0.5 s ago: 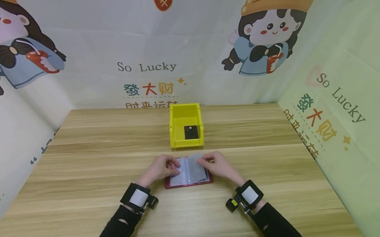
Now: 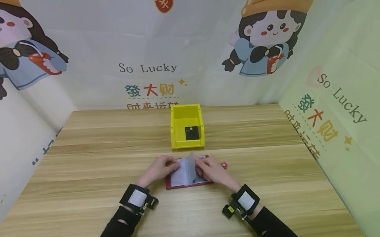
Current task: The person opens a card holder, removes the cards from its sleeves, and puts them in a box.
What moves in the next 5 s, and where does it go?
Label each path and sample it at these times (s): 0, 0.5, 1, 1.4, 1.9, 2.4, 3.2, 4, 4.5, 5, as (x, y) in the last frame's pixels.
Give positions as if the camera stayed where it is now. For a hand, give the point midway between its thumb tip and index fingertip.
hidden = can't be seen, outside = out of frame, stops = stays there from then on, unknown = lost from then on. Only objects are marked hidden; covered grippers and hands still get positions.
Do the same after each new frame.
left hand: (176, 163) (171, 161) (172, 160) (175, 163) (178, 165) (185, 160) (187, 161) (186, 163) stops
right hand: (192, 163) (185, 167) (186, 171) (182, 172) (195, 159) stops

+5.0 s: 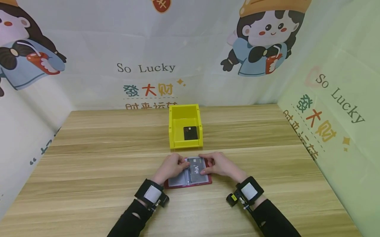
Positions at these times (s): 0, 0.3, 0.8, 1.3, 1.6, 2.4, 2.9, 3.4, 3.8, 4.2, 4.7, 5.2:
black VIP card: (197, 170) (197, 170) (195, 170) (191, 170) (189, 170) (184, 170) (181, 166) (181, 160) (183, 151) (187, 141) (189, 134) (191, 130)
left hand: (183, 164) (184, 165) (183, 165) (179, 165) (177, 165) (173, 164) (171, 161) (172, 155) (174, 145) (178, 137) (179, 128) (184, 126)

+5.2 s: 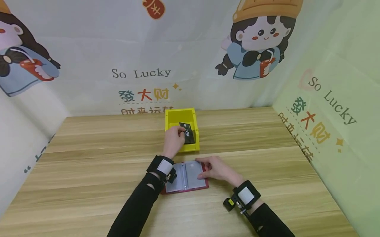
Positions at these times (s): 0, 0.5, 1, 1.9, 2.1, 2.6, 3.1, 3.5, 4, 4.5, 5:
left hand: (181, 130) (182, 133) (182, 139) (186, 140) (183, 150) (178, 168) (177, 169) (176, 170) (176, 170) (174, 169) (170, 165)
right hand: (192, 164) (192, 164) (192, 164) (191, 165) (191, 164) (191, 165) (191, 164) (191, 163) (192, 163) (188, 166) (183, 165)

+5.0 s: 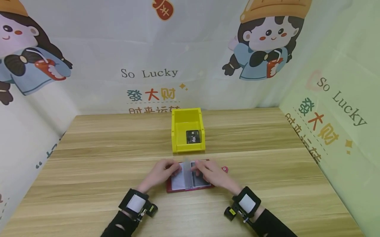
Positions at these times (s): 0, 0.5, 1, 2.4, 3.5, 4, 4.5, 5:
left hand: (176, 164) (175, 164) (173, 162) (187, 163) stops
right hand: (189, 164) (185, 168) (186, 173) (199, 165) stops

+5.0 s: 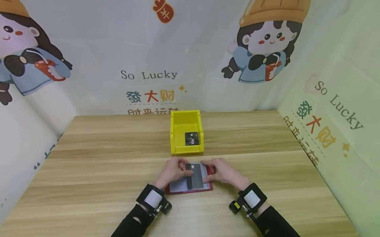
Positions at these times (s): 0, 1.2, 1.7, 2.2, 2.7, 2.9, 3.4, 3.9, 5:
plain black chip card: (194, 176) (188, 176) (184, 175) (182, 167) (186, 156) (188, 152) (193, 140) (193, 135) (192, 138)
left hand: (187, 165) (180, 165) (177, 167) (176, 158) (178, 148) (179, 144) (183, 135) (183, 128) (188, 139)

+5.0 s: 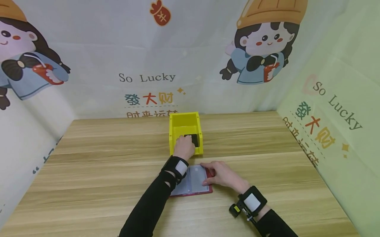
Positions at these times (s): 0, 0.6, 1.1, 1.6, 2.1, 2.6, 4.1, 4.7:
left hand: (187, 141) (189, 142) (182, 171) (180, 172) (178, 173) (177, 172) (173, 168) (180, 169)

